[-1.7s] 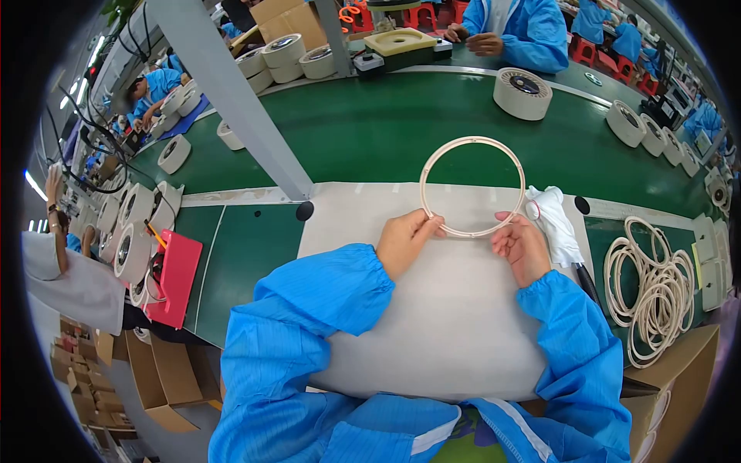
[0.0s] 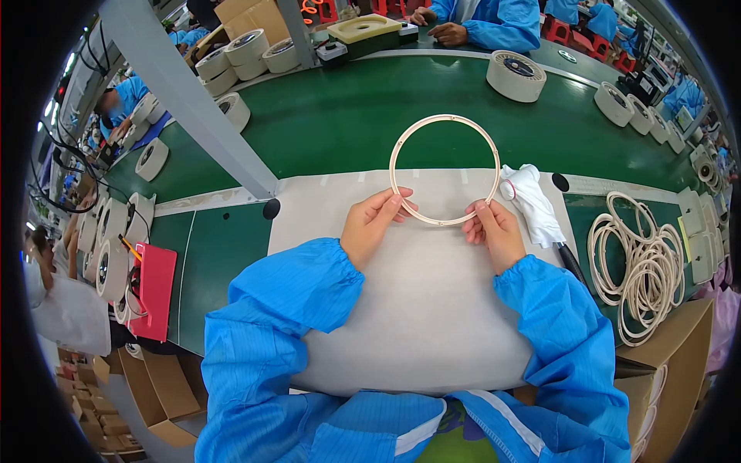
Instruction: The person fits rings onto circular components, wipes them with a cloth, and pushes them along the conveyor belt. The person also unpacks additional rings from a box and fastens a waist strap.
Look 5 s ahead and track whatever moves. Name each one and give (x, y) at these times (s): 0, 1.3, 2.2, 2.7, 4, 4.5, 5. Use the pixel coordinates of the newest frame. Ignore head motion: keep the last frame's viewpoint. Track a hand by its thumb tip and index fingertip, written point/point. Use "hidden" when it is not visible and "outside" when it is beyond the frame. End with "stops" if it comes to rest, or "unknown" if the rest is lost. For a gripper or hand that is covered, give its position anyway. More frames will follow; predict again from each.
cream plastic ring: (445, 170) (432, 245) (465, 187) (457, 218) (422, 255) (448, 267) (411, 104)
round white fan housing with black center: (233, 113) (233, 113) (339, 96) (415, 257) (421, 257) (448, 269) (413, 114)
left hand: (397, 197)/(411, 193) (327, 112)/(305, 75) (337, 134)/(321, 82) (368, 245)/(366, 211) (412, 220)/(416, 188) (395, 290)/(376, 216) (406, 157)/(426, 120)
right hand: (480, 201)/(467, 214) (471, 218)/(468, 207) (516, 185)/(514, 175) (492, 203)/(484, 191) (432, 218)/(430, 185) (624, 207)/(610, 160) (606, 319)/(592, 296)

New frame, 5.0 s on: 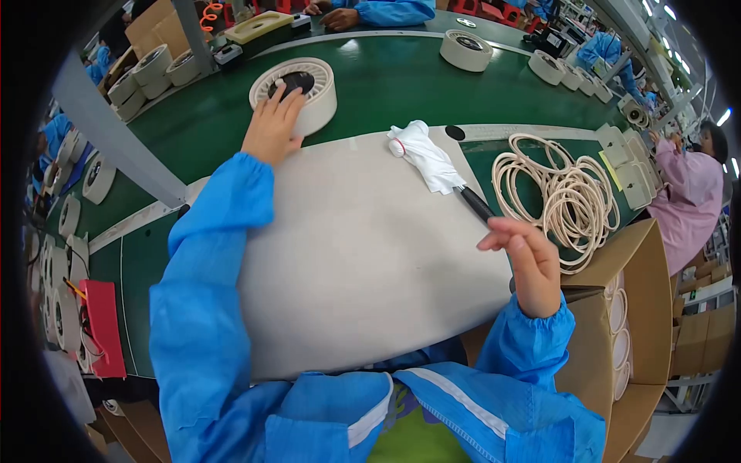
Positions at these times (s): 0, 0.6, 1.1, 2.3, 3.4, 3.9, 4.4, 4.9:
left hand: (295, 138)/(306, 98) (395, 395)/(407, 385) (390, 406)/(398, 408) (379, 410)/(393, 409) (414, 383)/(409, 389) (449, 394)/(455, 385) (452, 386)/(457, 384) (455, 382)/(457, 380)
right hand: (513, 238)/(491, 220) (437, 393)/(422, 395) (415, 387)/(404, 376) (418, 384)/(408, 370) (440, 423)/(439, 419) (440, 412)/(440, 409) (443, 405)/(443, 400) (460, 406)/(452, 411)

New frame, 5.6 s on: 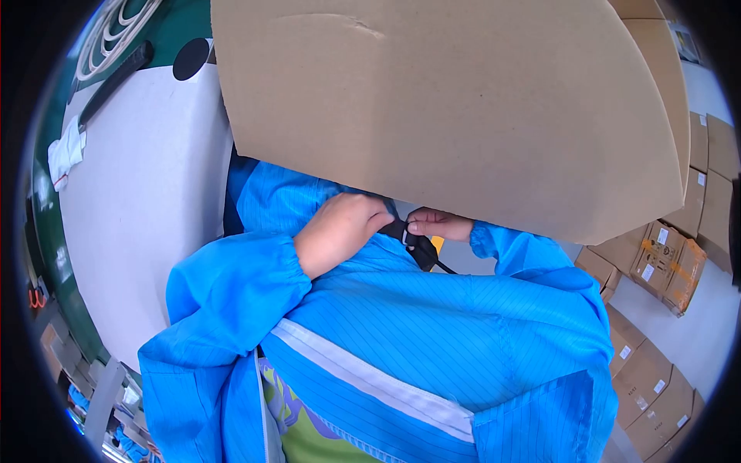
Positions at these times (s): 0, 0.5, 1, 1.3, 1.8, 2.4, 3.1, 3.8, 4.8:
left hand: (382, 218)/(381, 216) (254, 285)/(249, 264) (254, 354)/(235, 337) (285, 369)/(271, 357) (252, 368)/(262, 366) (278, 375)/(289, 367) (326, 380)/(333, 373) (315, 382)/(322, 376) (232, 330)/(238, 340)
right hand: (408, 227)/(404, 231) (407, 221)/(403, 227) (366, 237)/(358, 230) (327, 254)/(307, 247) (260, 309)/(251, 303) (239, 301)/(260, 311) (245, 309)/(261, 312) (243, 309)/(259, 314) (360, 275)/(351, 254)

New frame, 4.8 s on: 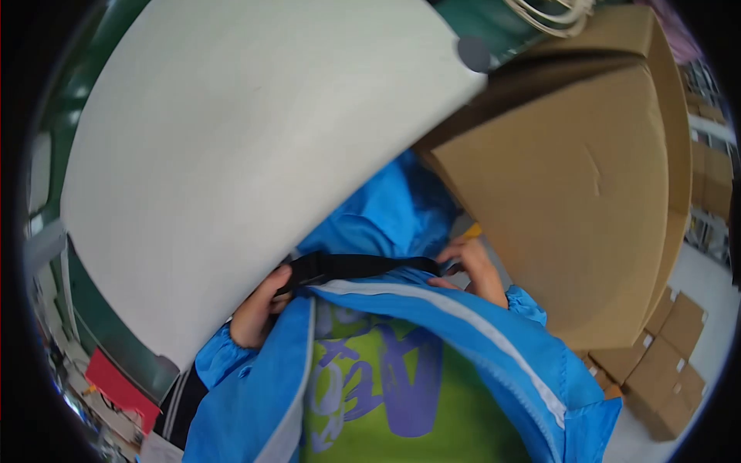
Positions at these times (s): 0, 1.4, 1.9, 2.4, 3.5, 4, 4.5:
left hand: (283, 271)/(280, 284) (301, 268)/(313, 262) (291, 257)/(295, 279) (286, 269)/(300, 265) (311, 282)/(302, 248) (237, 348)/(267, 311) unknown
right hand: (434, 277)/(430, 260) (446, 283)/(442, 300) (425, 249)/(428, 263) (325, 268)/(311, 235) (323, 275)/(308, 246) outside outside

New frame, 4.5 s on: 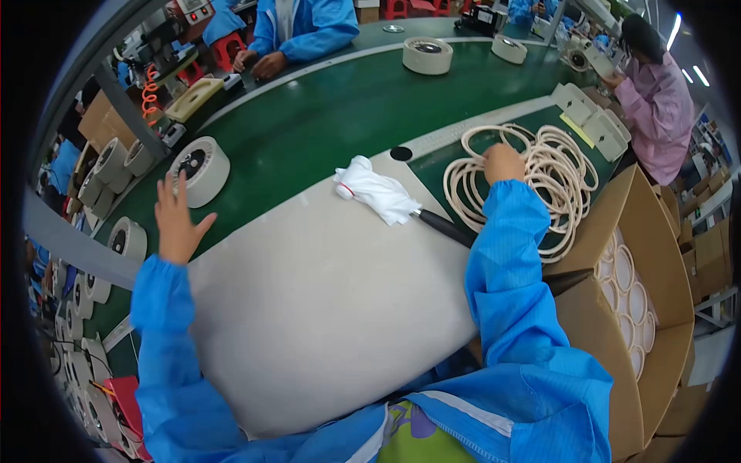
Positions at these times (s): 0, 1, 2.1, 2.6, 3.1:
cream plastic ring: (496, 148) (304, 275) (294, 277) stops
round white fan housing with black center: (198, 171) (292, 278) (290, 279) (293, 284) (289, 285)
left hand: (203, 214)/(185, 169) (232, 272)/(254, 254) (255, 257)/(257, 238) (261, 253)/(259, 234) (261, 262)/(251, 246)
right hand: (489, 158)/(489, 152) (329, 226)/(320, 215) (287, 243)/(270, 225) (285, 240)/(267, 217) (303, 327)/(273, 295)

